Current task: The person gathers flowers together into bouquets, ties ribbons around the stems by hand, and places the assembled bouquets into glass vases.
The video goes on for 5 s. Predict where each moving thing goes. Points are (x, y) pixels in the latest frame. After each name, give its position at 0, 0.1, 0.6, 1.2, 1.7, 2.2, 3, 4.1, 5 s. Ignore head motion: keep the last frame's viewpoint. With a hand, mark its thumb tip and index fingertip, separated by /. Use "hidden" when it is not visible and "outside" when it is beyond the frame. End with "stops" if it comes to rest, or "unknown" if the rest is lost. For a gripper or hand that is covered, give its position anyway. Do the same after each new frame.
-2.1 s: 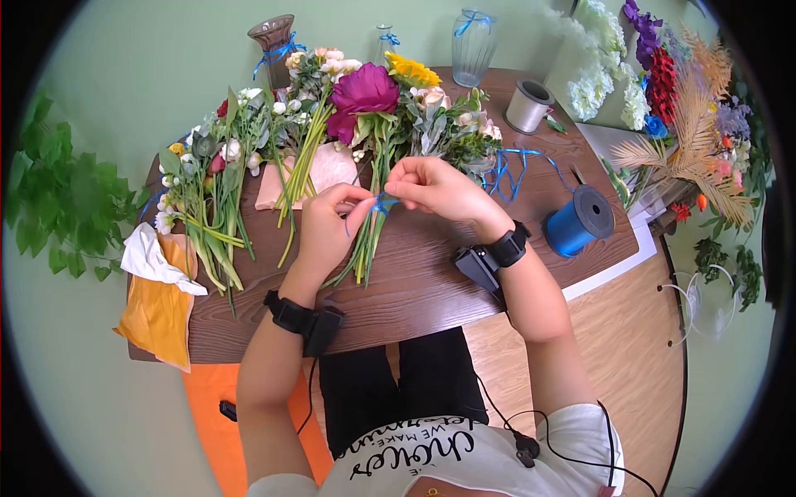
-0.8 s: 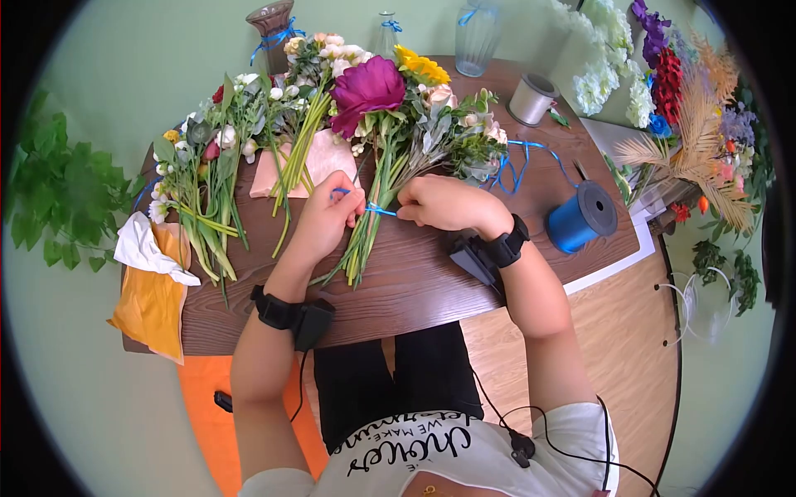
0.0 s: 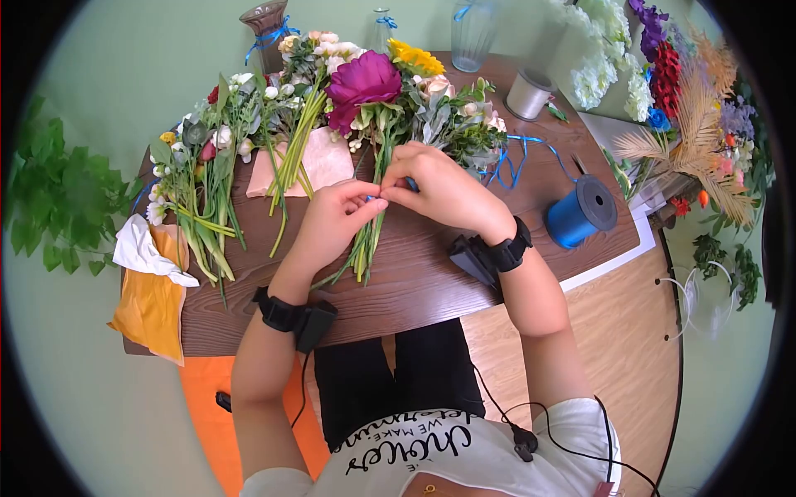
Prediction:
blue ribbon piece: (377, 198) (385, 199) (375, 198) (367, 185) (375, 196) (364, 181) (370, 196) stops
left hand: (382, 204)/(382, 197) (379, 202)/(380, 197) (367, 188)/(368, 191) (371, 194)/(372, 198) (374, 196)/(374, 197) (368, 189)/(365, 187) (364, 185)/(353, 171) (363, 192)/(353, 180) (366, 196)/(362, 191)
right hand: (392, 194)/(393, 187) (388, 183)/(393, 176) (384, 191)/(373, 173) (381, 193)/(364, 177) (387, 186)/(384, 177) (379, 198)/(374, 174) (372, 194)/(374, 186) (377, 186)/(375, 178) (379, 182)/(386, 165)

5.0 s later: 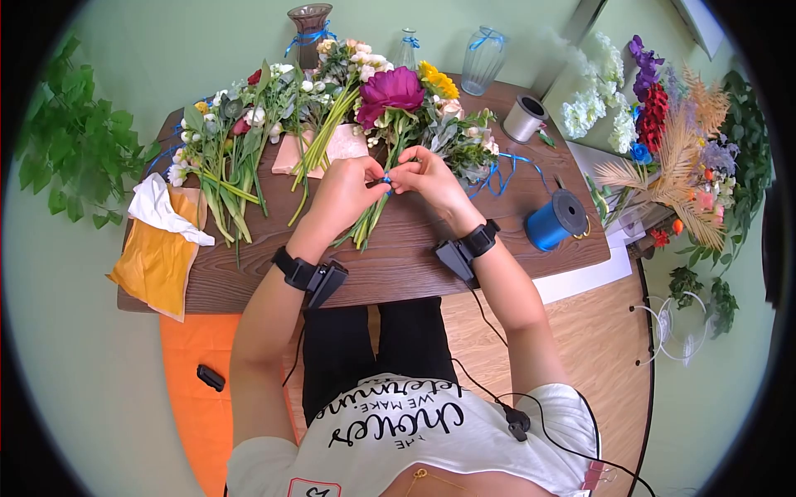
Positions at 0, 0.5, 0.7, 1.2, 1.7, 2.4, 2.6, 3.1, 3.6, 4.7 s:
bouquet with magenta peony and sunflower: (410, 123) (412, 123) (413, 122) (411, 123) (411, 122) (453, 73) (459, 34) outside outside outside
blue ribbon piece: (387, 183) (386, 185) (386, 185) (381, 188) (385, 188) (436, 151) (411, 134) outside outside (324, 63)
left hand: (383, 183)/(380, 179) (380, 182)/(374, 180) (378, 183)/(369, 179) (355, 188)/(347, 183) (383, 173)/(366, 168) (423, 167)/(414, 142) (399, 152)/(380, 118) (337, 145)/(327, 124) (341, 148)/(339, 130) (309, 45)/(293, 41)
right hand: (394, 174)/(400, 161) (395, 176)/(400, 170) (395, 176)/(402, 173) (403, 189)/(413, 184) (407, 166)/(415, 190) (418, 124)/(426, 141) (431, 77)/(433, 102) outside outside (312, 40)/(318, 48)

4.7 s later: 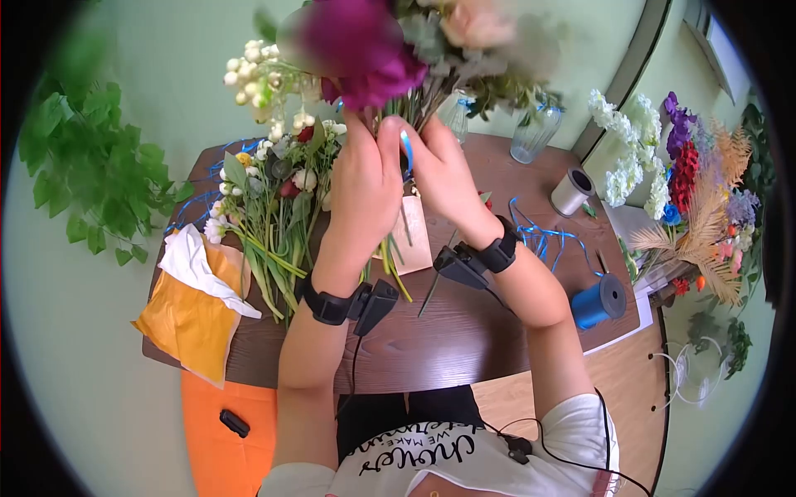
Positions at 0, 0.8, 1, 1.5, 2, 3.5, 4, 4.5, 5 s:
bouquet with magenta peony and sunflower: (398, 62) (469, 43) outside outside outside (357, 42) stops
blue ribbon piece: (407, 152) (429, 148) (413, 33) (377, 36) (361, 42) hidden hidden hidden hidden
left hand: (392, 128)/(368, 115) (406, 187)/(366, 138) (362, 211)/(336, 183) (379, 223)/(380, 198) (385, 227)/(392, 208) (388, 229)/(393, 210) (380, 223)/(377, 210) (375, 225)/(369, 218) (411, 225)/(409, 227)
right hand: (396, 122)/(396, 128) (435, 70)/(429, 87) outside/(438, 9) (364, 9)/outside (342, 8)/(355, 1) (354, 61)/(374, 63) (464, 200)/(445, 185) (480, 231)/(472, 230) (462, 251)/(444, 256)

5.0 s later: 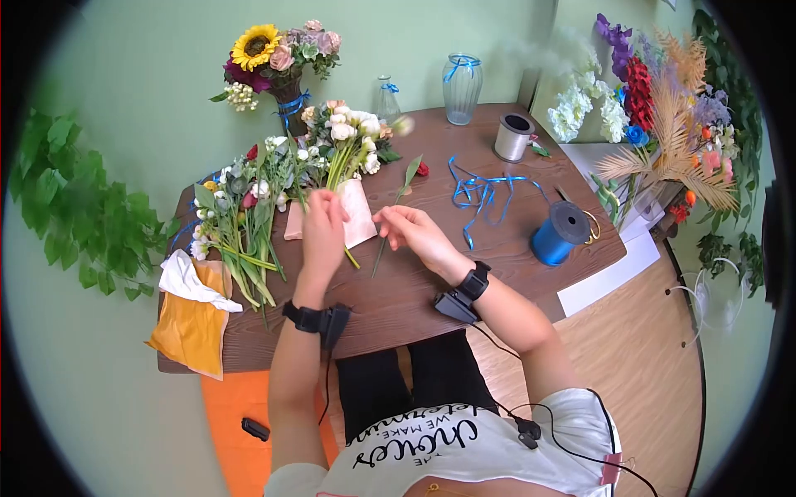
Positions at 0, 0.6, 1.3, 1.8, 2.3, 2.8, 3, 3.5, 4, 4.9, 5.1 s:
bunch of white and red flowers: (363, 159) (435, 166) (420, 164) (420, 164) (430, 167) (398, 169) (458, 158) (467, 163) (451, 159) (443, 157) (451, 155)
sprig of small white blossoms: hidden hidden hidden hidden (448, 183) (408, 174) (405, 178) (394, 151) hidden hidden hidden
left hand: (336, 200)/(337, 202) (330, 217)/(322, 214) (324, 216)/(317, 210) (317, 204)/(323, 210) (389, 234)/(393, 236) (376, 229)/(369, 209) (379, 237)/(375, 221) (361, 221)/(354, 220) (388, 249)/(379, 247) (384, 232)/(380, 233) (323, 204)/(320, 203)
right hand: (387, 211)/(376, 220) (405, 199)/(393, 219) (396, 205)/(387, 227) (397, 205)/(383, 221) (398, 203)/(383, 215) (387, 221)/(380, 238) (428, 192)/(413, 205) (434, 190)/(419, 201) (423, 192)/(410, 207) (412, 200)/(406, 217) (419, 192)/(408, 207)

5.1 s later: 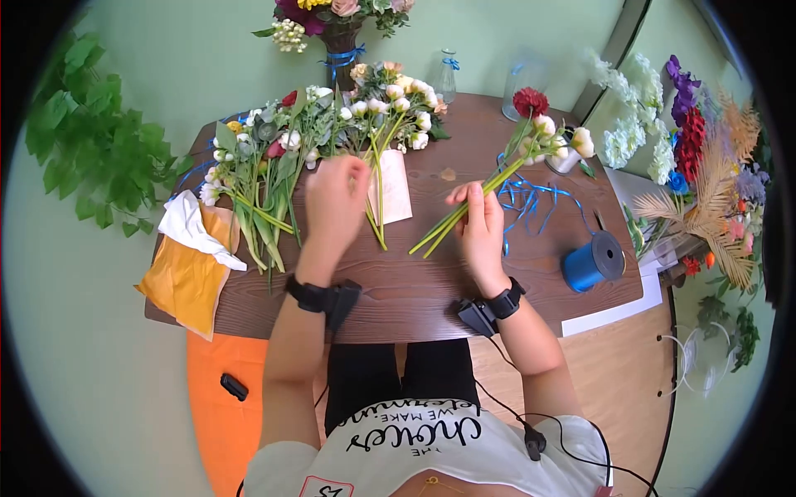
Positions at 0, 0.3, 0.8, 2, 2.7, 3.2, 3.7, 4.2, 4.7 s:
bunch of white and red flowers: (520, 155) (508, 148) (502, 147) (484, 154) (478, 150) (472, 134) (503, 135) stops
left hand: (365, 172)/(361, 171) (288, 175)/(278, 176) (395, 190)/(397, 201) (286, 178)/(279, 178) (232, 188)/(225, 190) (296, 169)/(297, 172) (404, 215)/(393, 217) (255, 185)/(245, 190) (255, 164)/(260, 171)
right hand: (477, 185)/(459, 197) (465, 190)/(447, 204) (451, 195)/(433, 191) (453, 195)/(439, 210) (449, 196)/(433, 211) (449, 184)/(430, 193) (475, 179)/(460, 201) (481, 168)/(470, 187) (477, 176)/(463, 195)

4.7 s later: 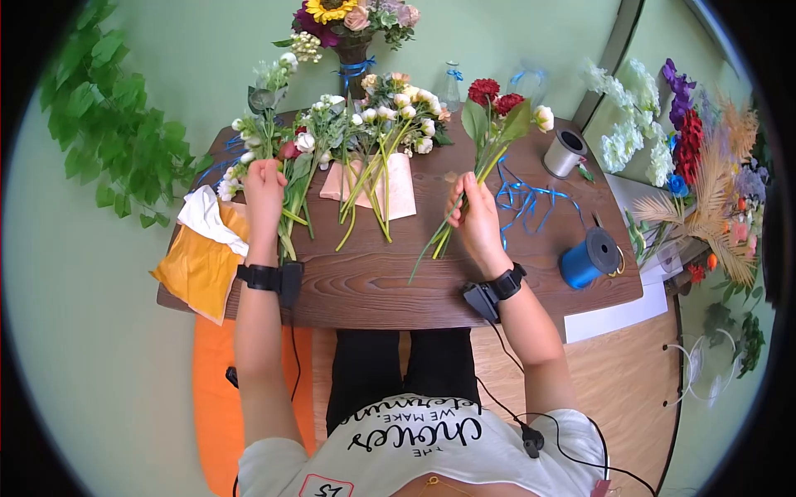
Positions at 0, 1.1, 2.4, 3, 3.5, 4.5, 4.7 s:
bunch of white and red flowers: (496, 134) (457, 146) (410, 117) (374, 111) (411, 126) (373, 112) (374, 111)
blue ribbon piece: (512, 195) (512, 195) (512, 195) (499, 181) (426, 179) (384, 172) (388, 171)
blue ribbon piece: (522, 206) (522, 206) (522, 206) (504, 223) (442, 226) (436, 277) (435, 279)
left hand: (273, 161)/(277, 168) (435, 222)/(439, 214) (398, 188)/(407, 207) (374, 175)/(384, 192) (399, 189)/(411, 207) (362, 165)/(380, 189) (364, 165)/(379, 187)
right hand: (472, 174)/(460, 191) (436, 212)/(437, 201) (440, 184)/(439, 180) (498, 181)/(504, 181) (440, 185)/(438, 182) (470, 209)/(475, 187) (444, 270)/(434, 251)

